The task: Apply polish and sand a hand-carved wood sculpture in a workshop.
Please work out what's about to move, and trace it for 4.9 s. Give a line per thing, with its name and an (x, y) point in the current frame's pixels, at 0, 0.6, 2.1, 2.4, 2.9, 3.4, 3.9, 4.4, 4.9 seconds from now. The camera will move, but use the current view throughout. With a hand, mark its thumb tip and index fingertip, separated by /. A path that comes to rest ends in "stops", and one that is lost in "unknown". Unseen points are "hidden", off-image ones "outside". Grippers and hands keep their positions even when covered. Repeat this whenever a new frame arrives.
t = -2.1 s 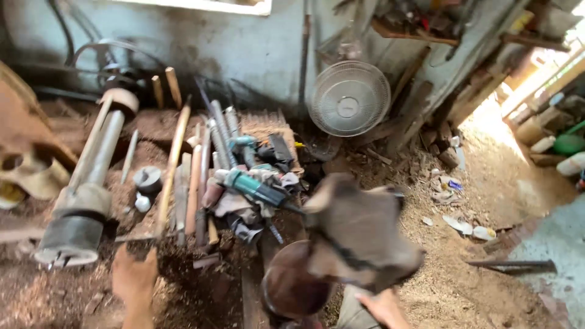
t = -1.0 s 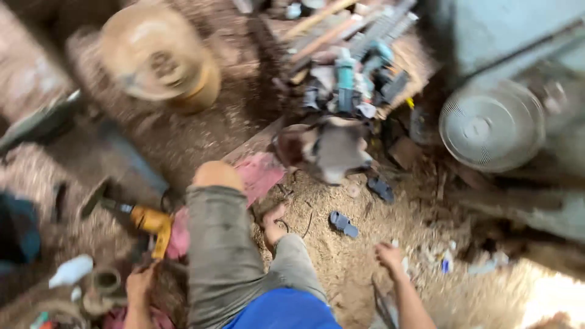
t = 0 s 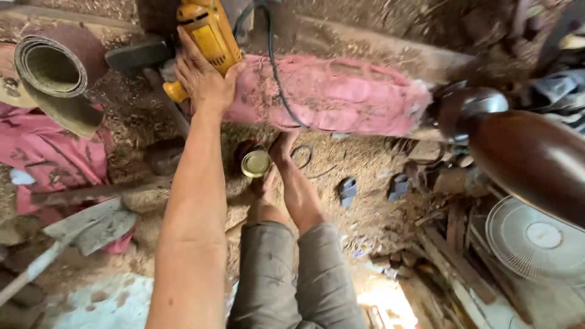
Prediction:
yellow electric drill with sanding disc: (205, 27) (198, 25) outside outside outside outside outside outside outside
left hand: (241, 70)/(178, 40) (238, 47)/(185, 35) outside outside outside outside outside outside outside
right hand: (379, 294)/(380, 281) (355, 262)/(358, 246) outside outside outside outside outside outside outside

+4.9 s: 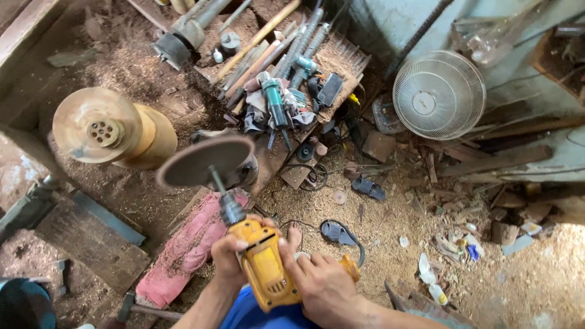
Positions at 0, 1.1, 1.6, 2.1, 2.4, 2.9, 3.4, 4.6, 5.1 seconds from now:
yellow electric drill with sanding disc: (253, 240) (264, 226) (252, 234) (222, 274) (220, 289) (259, 254) (225, 277) (230, 246) (226, 250)
left hand: (243, 243)/(258, 220) (253, 224)/(273, 208) (242, 234)/(263, 217) (213, 288)/(221, 250) (209, 296)/(221, 262) (255, 238)/(265, 234) (214, 281)/(223, 255) (223, 237)/(243, 234) (220, 238)/(244, 237)
right hand: (304, 288)/(286, 239) (306, 278)/(296, 224) (297, 281)/(280, 229) (279, 291)/(260, 258) (281, 301)/(270, 277) (284, 308)/(288, 284) (266, 302)/(262, 275) (255, 305)/(257, 288) (254, 309)/(254, 293)

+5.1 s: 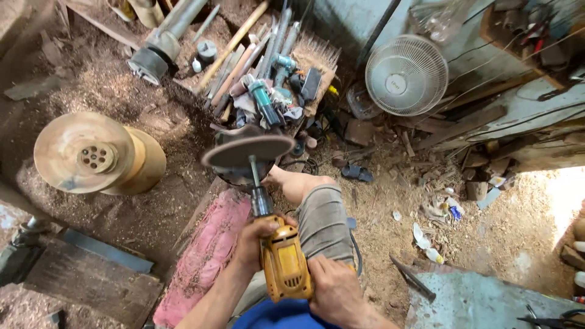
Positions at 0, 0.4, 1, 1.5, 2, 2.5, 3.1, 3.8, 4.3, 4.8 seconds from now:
yellow electric drill with sanding disc: (277, 236) (274, 227) (273, 236) (272, 240) (256, 231) (241, 227) (234, 223) (256, 238) (256, 230) (249, 244)
left hand: (272, 224)/(291, 221) (271, 215)/(288, 214) (268, 226)/(282, 218) (264, 227)/(285, 222) (251, 222)/(267, 216) (235, 217)/(247, 206) (226, 216)/(239, 204) (251, 229)/(255, 217) (249, 221)/(267, 217) (241, 236)/(253, 222)
right hand: (313, 284)/(312, 269) (307, 278)/(308, 263) (301, 285)/(309, 272) (308, 290)/(306, 272) (293, 277)/(292, 266) (282, 269)/(281, 258) (276, 261)/(275, 252) (299, 286)/(298, 275) (297, 274)/(296, 263) (293, 283)/(290, 267)

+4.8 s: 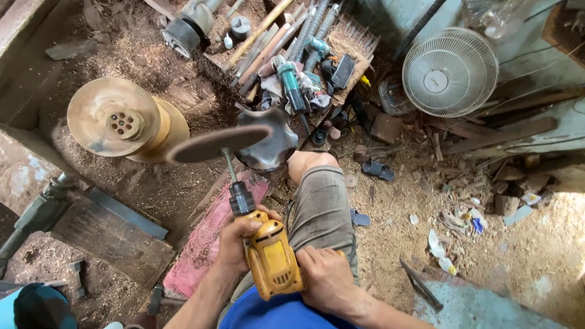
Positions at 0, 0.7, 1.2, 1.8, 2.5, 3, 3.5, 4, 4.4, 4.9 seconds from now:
yellow electric drill with sanding disc: (261, 232) (290, 240) (281, 215) (316, 238) (315, 234) (296, 236) (290, 243) (287, 244) stops
left hand: (255, 224)/(268, 211) (280, 233)/(291, 219) (276, 204)/(295, 200) (307, 226)/(324, 222) (306, 227)/(320, 218) (287, 234)/(295, 216) (279, 244)/(288, 225) (273, 244)/(283, 226) (271, 243)/(281, 220) (269, 246)/(279, 226)
right hand: (301, 279)/(300, 262) (326, 288)/(329, 271) (320, 262)/(321, 252) (362, 291)/(358, 272) (360, 278)/(360, 263) (334, 270)/(341, 252) (324, 275)/(338, 252) (326, 273)/(335, 249) (328, 254)/(330, 243) (320, 262)/(329, 246)

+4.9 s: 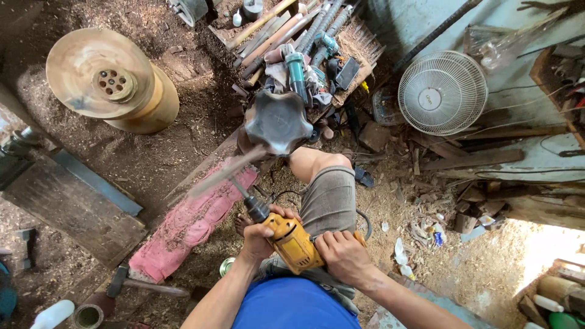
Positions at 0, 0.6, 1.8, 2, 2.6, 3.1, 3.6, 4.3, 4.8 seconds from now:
yellow electric drill with sanding disc: (282, 230) (292, 233) (293, 238) (296, 238) (315, 235) (307, 234) (298, 230) (278, 231) (290, 237)
left hand: (270, 232)/(281, 214) (276, 232)/(292, 212) (276, 232)/(289, 216) (280, 230)/(294, 214) (301, 227)/(313, 212) (292, 225)/(307, 210) (285, 223)/(298, 207) (263, 227)/(275, 211) (276, 229)/(286, 215)
right hand: (314, 255)/(325, 240) (340, 265)/(341, 251) (351, 282)/(348, 262) (353, 285)/(353, 265) (370, 291)/(365, 269) (355, 283)/(355, 266) (348, 274)/(347, 261) (331, 264)/(328, 248) (345, 279)/(339, 260)

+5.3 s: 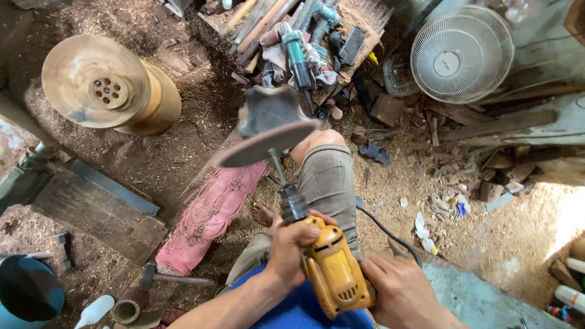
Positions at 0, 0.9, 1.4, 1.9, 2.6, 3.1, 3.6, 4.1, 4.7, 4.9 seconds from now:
yellow electric drill with sanding disc: (320, 239) (283, 206) (290, 221) (295, 224) (277, 235) (287, 226) (299, 237) (306, 220) (294, 218) (238, 231)
left hand: (313, 231)/(326, 220) (277, 194)/(289, 188) (285, 218)/(299, 206) (287, 226)/(297, 206) (268, 228)/(275, 217) (277, 222)/(283, 211) (288, 230)/(294, 219) (303, 204)/(314, 204) (294, 205)/(298, 204) (236, 220)/(239, 209)
right hand: (361, 293)/(365, 273) (317, 250)/(323, 239) (334, 260)/(331, 246) (328, 257)/(335, 241) (334, 250)/(318, 226) (337, 250)/(336, 242) (367, 277)/(360, 253) (358, 275)/(355, 253) (336, 277)/(331, 252) (320, 176)/(325, 153)

